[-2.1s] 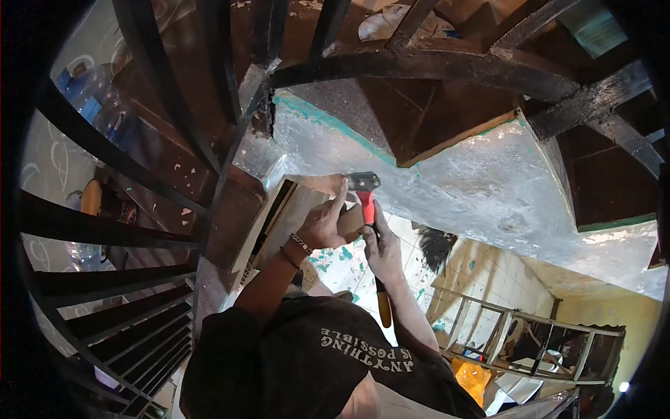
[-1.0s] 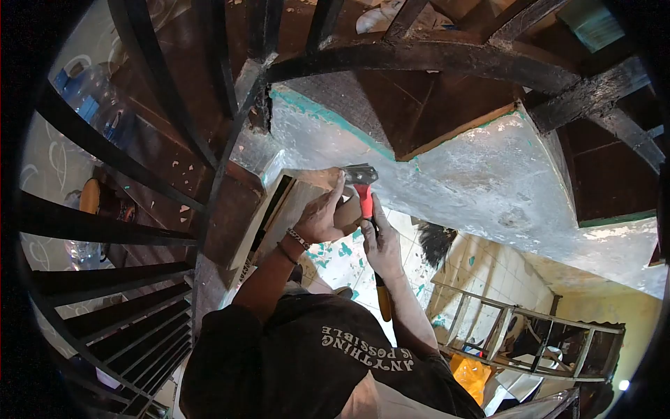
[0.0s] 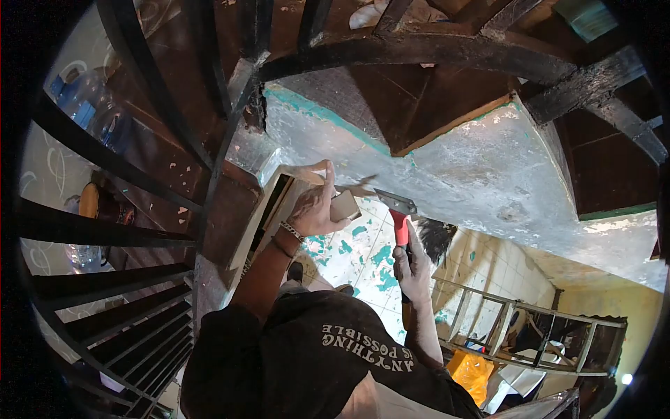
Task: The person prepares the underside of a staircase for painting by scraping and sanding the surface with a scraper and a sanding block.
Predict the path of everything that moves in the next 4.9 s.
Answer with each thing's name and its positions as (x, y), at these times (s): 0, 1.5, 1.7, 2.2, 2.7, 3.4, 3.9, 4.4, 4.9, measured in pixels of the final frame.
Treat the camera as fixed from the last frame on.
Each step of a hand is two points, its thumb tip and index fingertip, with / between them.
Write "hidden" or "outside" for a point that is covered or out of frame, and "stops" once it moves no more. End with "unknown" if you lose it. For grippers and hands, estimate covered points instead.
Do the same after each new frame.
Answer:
scraper with red, black and yellow handle: (401, 234) (372, 206) (376, 209) (375, 208) (372, 211) (366, 207) (412, 250) (423, 294) (435, 287)
brown sanding block: (342, 206) (349, 210) (354, 212) (353, 211) (323, 233) (311, 226) (304, 178) (318, 168) (338, 169)
left hand: (345, 219)/(325, 161) (352, 227)/(343, 172) (358, 228)/(348, 173) (355, 226)/(346, 169) (329, 248)/(312, 200) (317, 242)/(304, 215) (323, 188)/(294, 164) (338, 174)/(307, 163) (359, 171)/(328, 164)
right hand: (398, 247)/(408, 223) (369, 217)/(379, 195) (373, 221)/(383, 199) (371, 219)/(380, 197) (370, 223)/(376, 202) (365, 219)/(374, 196) (407, 261)/(418, 235) (420, 303)/(426, 290) (434, 296)/(438, 284)

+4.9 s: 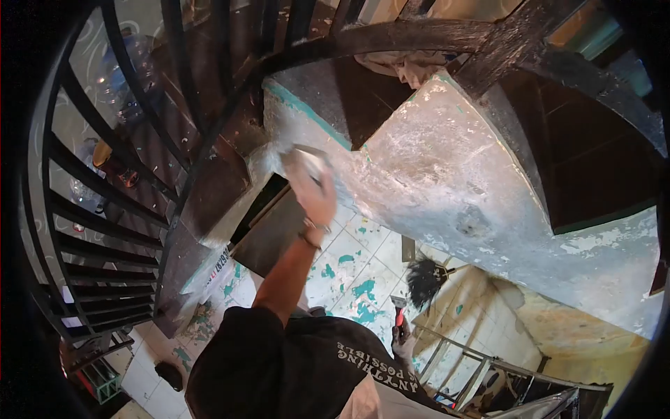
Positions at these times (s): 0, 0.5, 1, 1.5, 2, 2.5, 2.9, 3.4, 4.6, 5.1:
scraper with red, black and yellow handle: (399, 317) (389, 317) (379, 299) (368, 298) (363, 290) (390, 242) (389, 223) (381, 209) (386, 217) (383, 209)
brown sanding block: (309, 161) (310, 144) (300, 129) (317, 148) (263, 110) (287, 154) (299, 179) (299, 180) (234, 256) (233, 255)
left hand: (328, 168)/(301, 155) (332, 152)/(301, 129) (319, 135)/(291, 117) (333, 161)/(309, 133) (284, 120)/(266, 103) (306, 163)/(280, 145) (311, 193)/(289, 168) (310, 192)/(291, 168) (240, 263)/(229, 245) (239, 261)/(229, 244)
right hand: (396, 326)/(403, 315) (387, 325)/(392, 315) (374, 309)/(380, 296) (364, 307)/(370, 294) (361, 303)/(366, 290) (384, 256)/(402, 226) (384, 235)/(404, 210) (377, 224)/(395, 196) (382, 229)/(403, 204) (378, 223)/(399, 196)

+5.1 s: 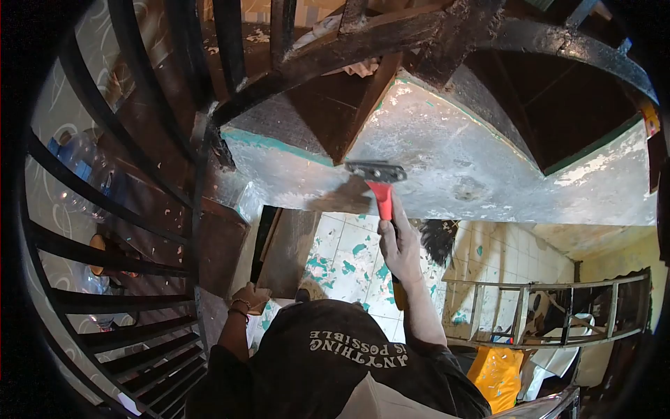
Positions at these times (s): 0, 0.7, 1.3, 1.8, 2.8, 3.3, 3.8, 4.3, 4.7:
scraper with red, black and yellow handle: (384, 208) (376, 206) (412, 225) (410, 218) (395, 269) (432, 317) (408, 273) (376, 238) (336, 214)
brown sanding block: (261, 295) (262, 288) (269, 231) (265, 240) (255, 187) (274, 190) (318, 224) (322, 226) (318, 239)
left hand: (269, 299)/(251, 287) (270, 292)/(255, 282) (277, 241)/(260, 222) (273, 248)/(256, 232) (272, 190)/(252, 179) (294, 192)/(272, 186) (330, 235)/(292, 195) (329, 236)/(291, 190) (326, 246)/(296, 197)
right hand: (385, 222)/(394, 190) (379, 217)/(388, 184) (409, 235)/(416, 211) (410, 228)/(413, 207) (395, 279)/(397, 267) (432, 322)/(431, 318) (413, 282)/(408, 268) (378, 252)/(377, 229) (339, 229)/(339, 204)

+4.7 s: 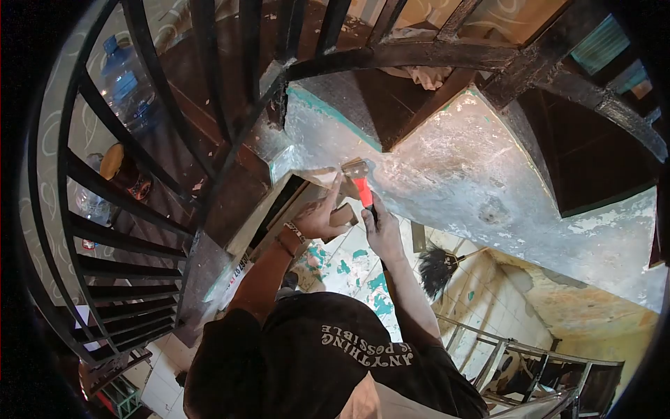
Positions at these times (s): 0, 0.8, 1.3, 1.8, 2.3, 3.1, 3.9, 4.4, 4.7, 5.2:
brown sanding block: (341, 216) (343, 208) (343, 208) (345, 208) (346, 207) (295, 246) (278, 259) stops
left hand: (345, 226)/(335, 170) (343, 220)/(337, 169) (345, 221)/(336, 169) (346, 220)/(338, 167) (347, 219)/(340, 170) (304, 255)/(291, 220) (284, 263)/(268, 234) (280, 265)/(266, 236) stops
right hand: (365, 213)/(372, 191) (361, 210)/(369, 189) (360, 212)/(369, 190) (363, 211)/(371, 187) (365, 211)/(372, 184) stops

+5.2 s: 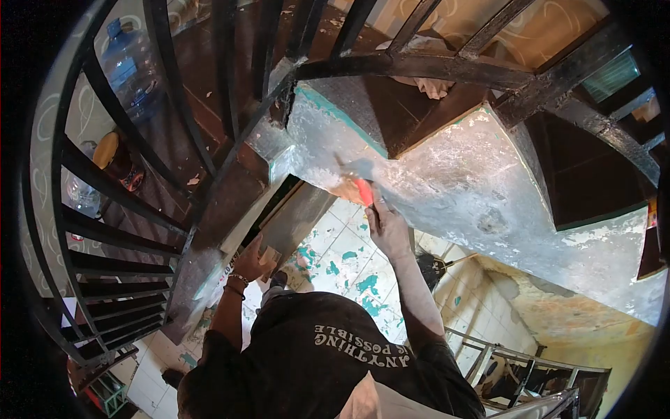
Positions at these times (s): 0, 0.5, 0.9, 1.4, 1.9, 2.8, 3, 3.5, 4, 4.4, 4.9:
scraper with red, black and yellow handle: (366, 198) (362, 204) (353, 201) (351, 199) (350, 204) (341, 200) (351, 206) (347, 199) (361, 201) (367, 195) (368, 191)
brown sanding block: (268, 259) (268, 258) (265, 261) (260, 264) (254, 251) (249, 248) (248, 246) (255, 244) (271, 222) (284, 215) (284, 206)
left hand: (273, 265)/(259, 234) (273, 265)/(258, 233) (270, 266)/(255, 235) (265, 269)/(249, 241) (258, 258)/(245, 226) (254, 256)/(243, 225) (255, 253)/(243, 224) (259, 251)/(249, 220) (279, 236)/(269, 208) (293, 228)/(285, 202) (293, 217)/(280, 195)
right hand: (368, 213)/(376, 185) (365, 218)/(370, 193) (354, 213)/(359, 191) (352, 211)/(353, 191) (346, 215)/(350, 202) (339, 212)/(343, 202) (347, 218)/(352, 206) (345, 213)/(349, 203) (358, 212)/(361, 197) (364, 206)/(366, 190) (363, 200)/(363, 182)

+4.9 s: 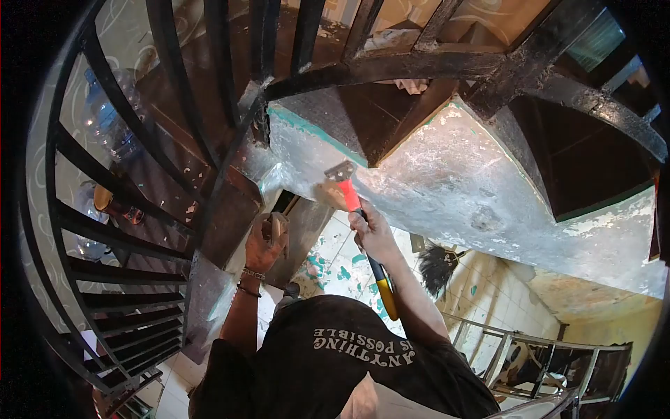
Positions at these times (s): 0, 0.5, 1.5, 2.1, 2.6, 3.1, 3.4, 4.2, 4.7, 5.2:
scraper with red, black and yellow handle: (353, 202) (350, 201) (404, 299) (422, 314) (434, 323) (429, 319) (424, 315) (427, 311) (427, 283) (422, 281)
brown sanding block: (275, 226) (275, 231) (297, 145) (356, 178) (332, 163) (383, 161) (381, 164) (324, 186) (311, 195) (298, 180)
left hand: (285, 235)/(270, 215) (285, 239)/(270, 220) (309, 145)/(282, 136) (365, 178)/(338, 164) (344, 162)/(317, 156) (405, 168)/(368, 153) (395, 171)/(372, 157) (352, 189)/(319, 184) (323, 196)/(308, 188) (305, 179)/(289, 180)
right hand: (349, 213)/(348, 194) (346, 213)/(343, 200) (401, 306)/(403, 294) (419, 332)/(418, 333) (431, 329)/(431, 328) (426, 326)/(425, 325) (422, 322)/(422, 321) (425, 319)/(425, 319) (427, 290)/(426, 290) (423, 288)/(423, 284)

